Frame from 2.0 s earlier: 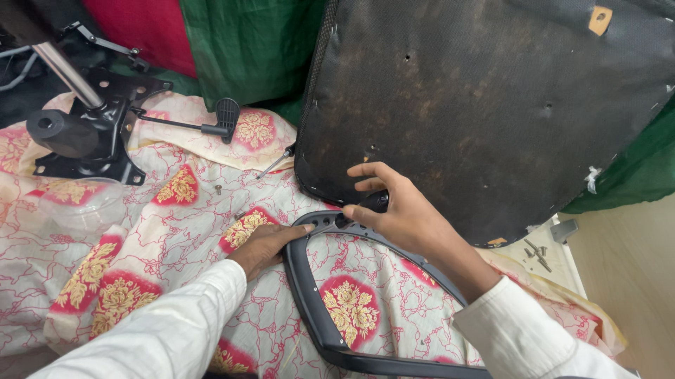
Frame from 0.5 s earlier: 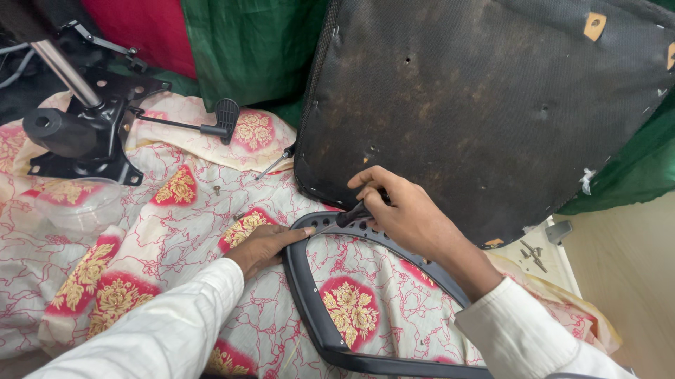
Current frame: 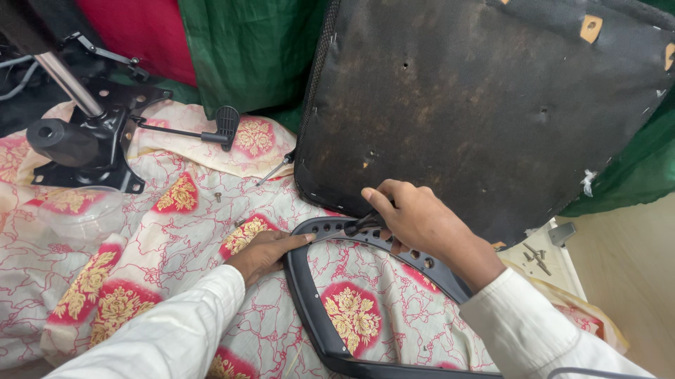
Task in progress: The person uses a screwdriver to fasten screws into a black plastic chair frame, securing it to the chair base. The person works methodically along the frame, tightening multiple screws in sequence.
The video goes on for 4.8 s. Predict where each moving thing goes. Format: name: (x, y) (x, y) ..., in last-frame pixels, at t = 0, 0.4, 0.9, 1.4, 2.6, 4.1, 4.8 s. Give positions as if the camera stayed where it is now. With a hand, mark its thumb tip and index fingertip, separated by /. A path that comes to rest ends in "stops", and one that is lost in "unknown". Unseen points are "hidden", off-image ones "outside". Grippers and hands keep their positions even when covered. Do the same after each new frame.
black plastic chair armrest frame: (371, 235) (370, 232) (370, 237) (370, 236) (381, 238) (398, 245) (398, 246)
black-handled screwdriver: (356, 225) (359, 223) (359, 229) (357, 224) (389, 279) (376, 279) (376, 279)
left hand: (310, 237)/(306, 248) (309, 235)/(304, 246) (312, 238)/(296, 244) (311, 238)/(302, 248) (318, 244)/(309, 234) (321, 250)/(297, 241) (319, 247)/(286, 239)
right hand: (365, 190)/(378, 201) (365, 236)/(362, 203) (376, 236)/(364, 201) (364, 210)/(383, 215) (421, 283)/(420, 294) (506, 268)/(485, 258) (599, 288)/(559, 276)

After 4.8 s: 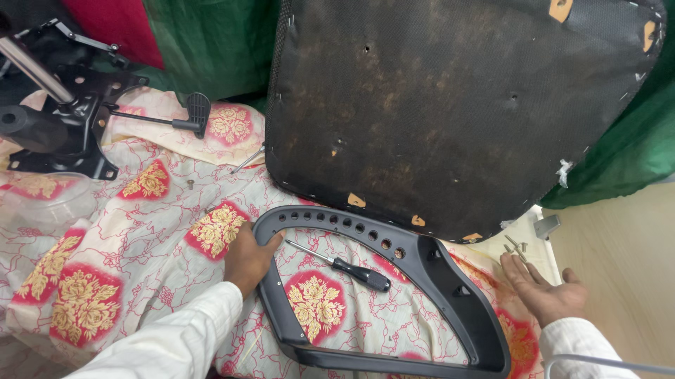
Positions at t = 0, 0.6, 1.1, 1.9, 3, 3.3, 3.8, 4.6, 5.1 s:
black plastic chair armrest frame: (365, 232) (363, 228) (357, 231) (379, 182) (376, 186) (385, 182) (376, 183) (372, 197) (374, 195)
black-handled screwdriver: (341, 264) (340, 262) (353, 269) (334, 273) (323, 284) (321, 280) (321, 282) (321, 295) (342, 277)
left hand: (283, 233)/(252, 226) (284, 232)/(254, 223) (273, 234)/(265, 238) (282, 168)/(282, 171) (270, 199)/(290, 224) (271, 187)/(291, 210) (278, 194)/(285, 215) (281, 211)/(281, 221) (282, 224)/(275, 231)
right hand: (564, 273)/(527, 262) (346, 274)/(357, 241) (358, 287)/(369, 275) (333, 289)/(345, 279) (298, 328)/(329, 296) (298, 315)/(326, 292) (307, 311)/(324, 289) (318, 312)/(326, 297) (345, 317)/(343, 284)

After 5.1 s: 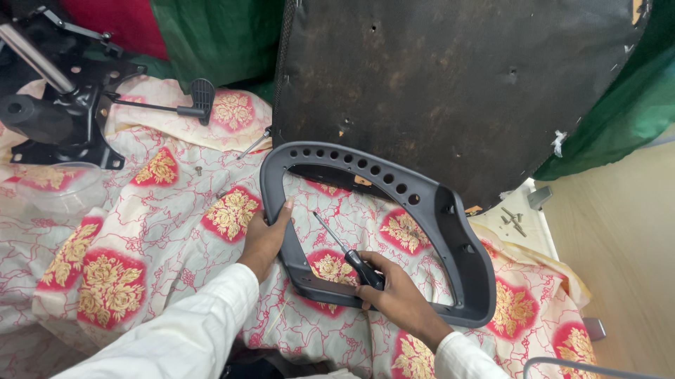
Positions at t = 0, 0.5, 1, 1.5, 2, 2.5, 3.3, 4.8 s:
black plastic chair armrest frame: (380, 176) (376, 183) (385, 176) (381, 177) (389, 175) (348, 143) (346, 143) (352, 151)
black-handled screwdriver: (352, 257) (355, 261) (350, 262) (351, 254) (365, 245) (325, 244) (298, 218) (307, 226)
left hand: (290, 209)/(282, 217) (293, 238)/(287, 229) (297, 225)/(290, 218) (296, 224)/(285, 223) (283, 186)/(295, 218) (240, 156)/(258, 195) (211, 155)/(252, 190) (224, 142)/(265, 162)
right hand: (358, 293)/(354, 263) (361, 293)/(354, 264) (360, 291)/(356, 263) (353, 285)/(360, 253) (367, 277)/(378, 245) (333, 270)/(333, 241) (305, 243)/(306, 221) (334, 229)/(316, 252)

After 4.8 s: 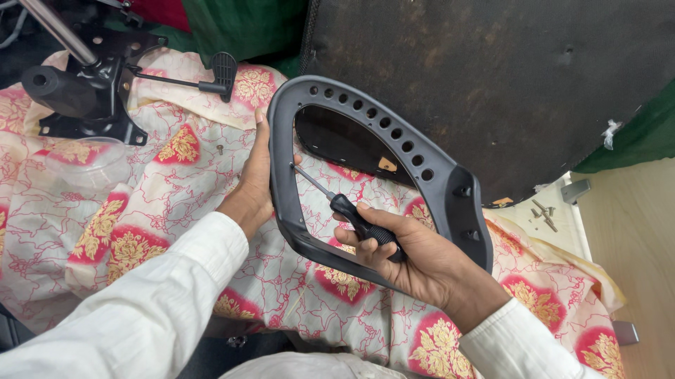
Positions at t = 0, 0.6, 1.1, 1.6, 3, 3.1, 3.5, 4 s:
black plastic chair armrest frame: (388, 128) (387, 131) (387, 134) (383, 129) (364, 130) (367, 130) (367, 133) (392, 183)
black-handled screwdriver: (341, 204) (340, 201) (342, 196) (330, 184) (318, 180) (318, 179) (318, 176) (324, 173)
left hand: (256, 111)/(295, 136) (259, 111)/(296, 143) (257, 118)/(298, 147) (267, 120)/(293, 148) (280, 152)/(282, 163) (282, 151)/(284, 163) (286, 155)/(283, 166) (287, 179)/(288, 188)
right hand: (368, 208)/(348, 231) (379, 203)/(338, 209) (367, 202)/(361, 207) (340, 211)/(340, 179) (335, 154)/(320, 186) (332, 159)/(322, 186) (326, 165)/(323, 176) (317, 157)/(334, 162)

